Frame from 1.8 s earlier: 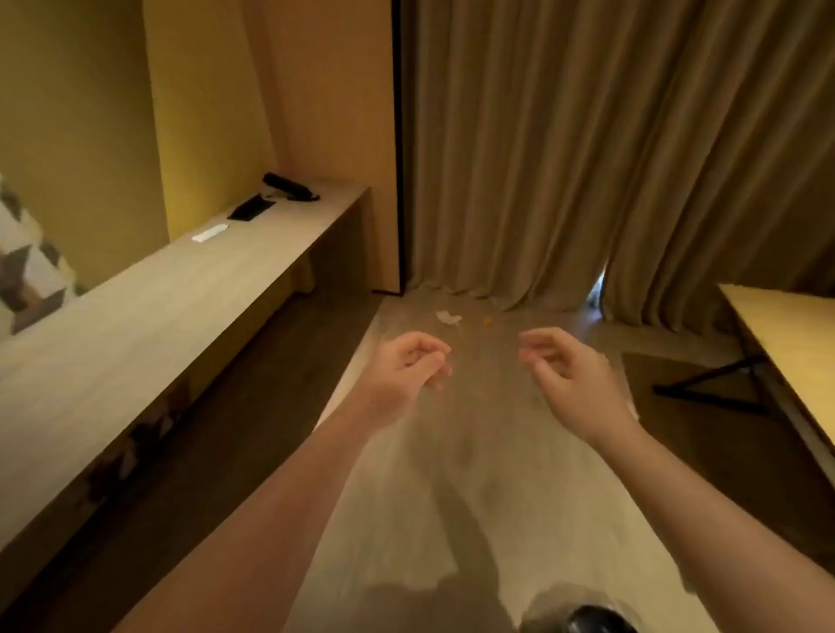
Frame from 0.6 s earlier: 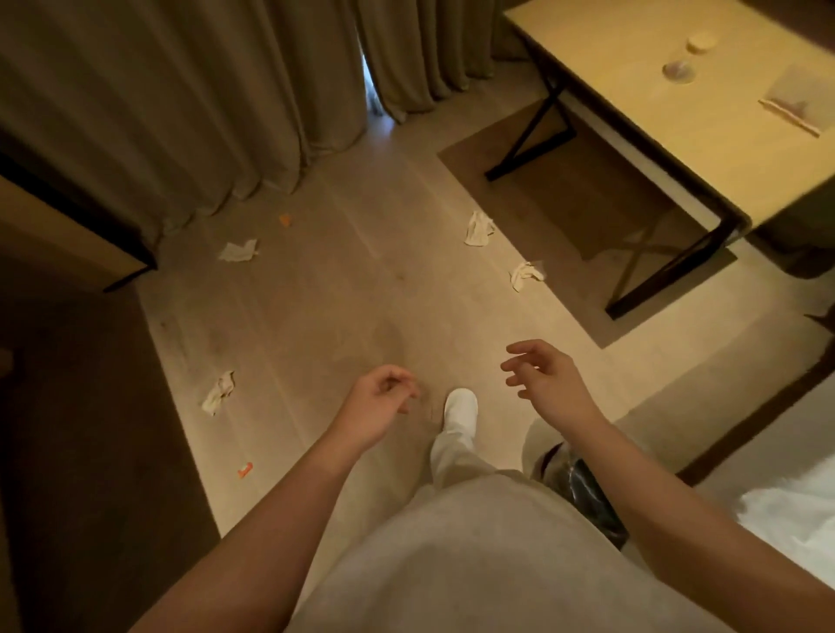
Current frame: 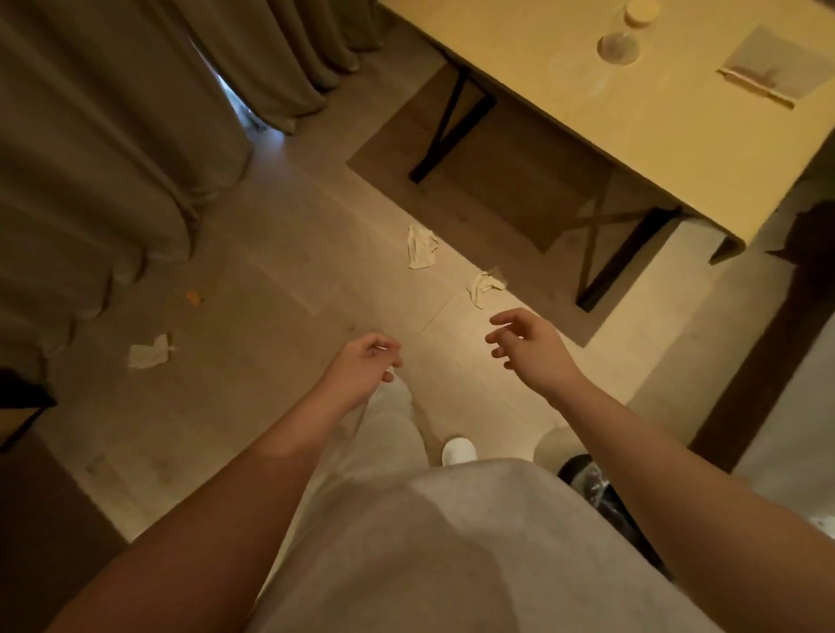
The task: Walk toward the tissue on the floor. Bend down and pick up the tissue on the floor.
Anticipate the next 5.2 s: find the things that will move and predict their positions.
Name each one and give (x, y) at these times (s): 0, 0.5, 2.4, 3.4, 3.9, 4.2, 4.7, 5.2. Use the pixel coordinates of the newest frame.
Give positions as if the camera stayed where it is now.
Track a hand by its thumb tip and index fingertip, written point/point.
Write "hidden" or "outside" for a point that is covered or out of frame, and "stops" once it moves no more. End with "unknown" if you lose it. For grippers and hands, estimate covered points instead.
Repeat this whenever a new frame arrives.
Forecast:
crumpled tissue: (421, 245) (421, 245) (316, 281) (3, 359) (79, 346) (142, 353) (178, 365) (193, 366)
crumpled tissue: (485, 287) (485, 287) (370, 240) (30, 249) (87, 262) (153, 291) (175, 308) (184, 309)
left hand: (391, 358)/(398, 355) (402, 269)/(405, 270) (296, 262)/(301, 266) outside (50, 347)/(49, 350) (111, 342)/(108, 357) (148, 350)/(140, 371) (165, 359)/(166, 364)
right hand: (506, 336)/(489, 326) (471, 286)/(466, 284) (388, 226)/(368, 232) (41, 259)/(45, 265) (90, 283)/(97, 285) (153, 296)/(167, 293) (183, 321)/(174, 295) (188, 310)/(188, 303)

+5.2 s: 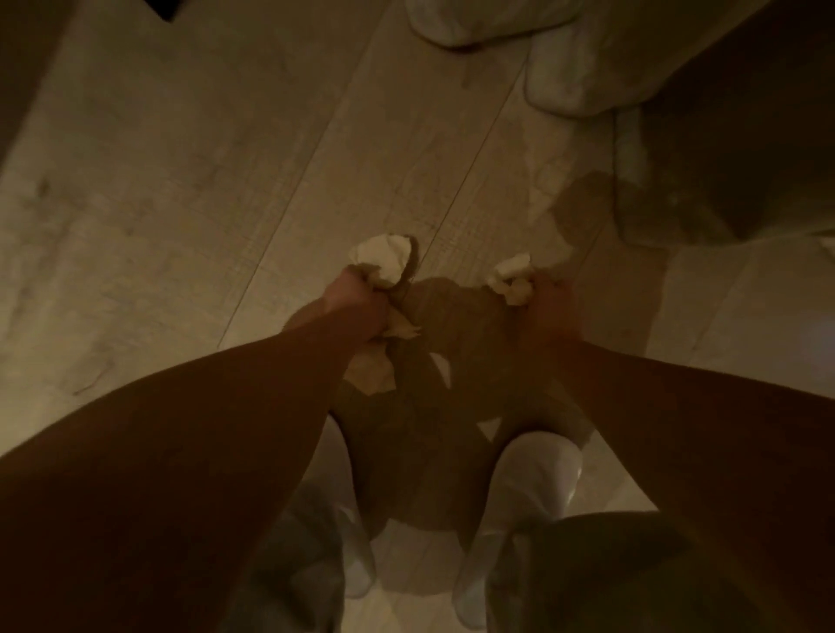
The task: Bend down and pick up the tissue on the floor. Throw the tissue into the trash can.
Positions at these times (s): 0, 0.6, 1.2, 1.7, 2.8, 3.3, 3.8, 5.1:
crumpled tissue: (370, 368) hidden hidden hidden outside outside hidden hidden
crumpled tissue: (511, 279) outside hidden hidden hidden hidden hidden hidden
crumpled tissue: (384, 264) hidden hidden hidden hidden outside hidden hidden

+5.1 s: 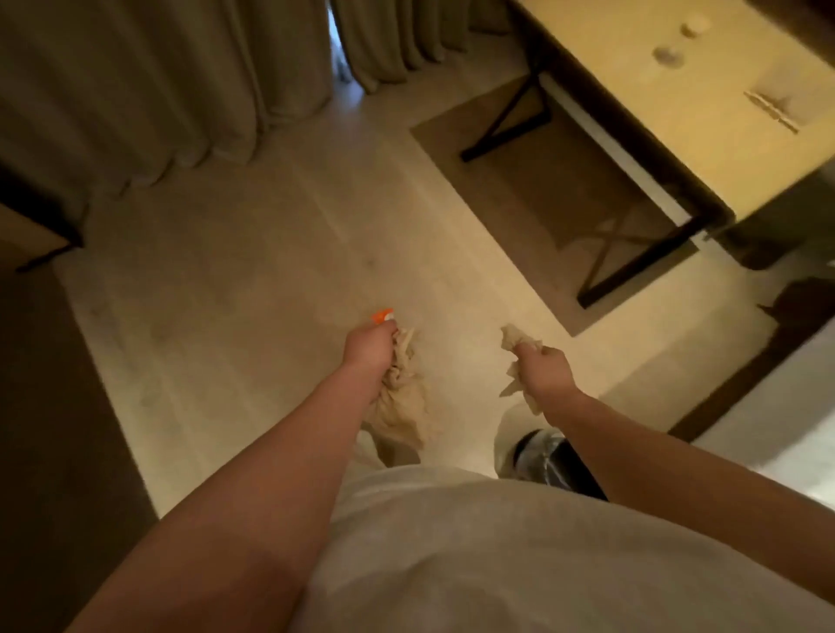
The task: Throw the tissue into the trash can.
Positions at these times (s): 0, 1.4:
crumpled tissue: (398, 411) (552, 480)
crumpled tissue: (403, 352) (581, 468)
crumpled tissue: (518, 345) (620, 493)
red-orange and white candy wrapper: (385, 316) (589, 449)
left hand: (396, 322)/(402, 341) (592, 456)/(575, 453)
right hand: (520, 349)/(510, 367) (609, 475)/(595, 480)

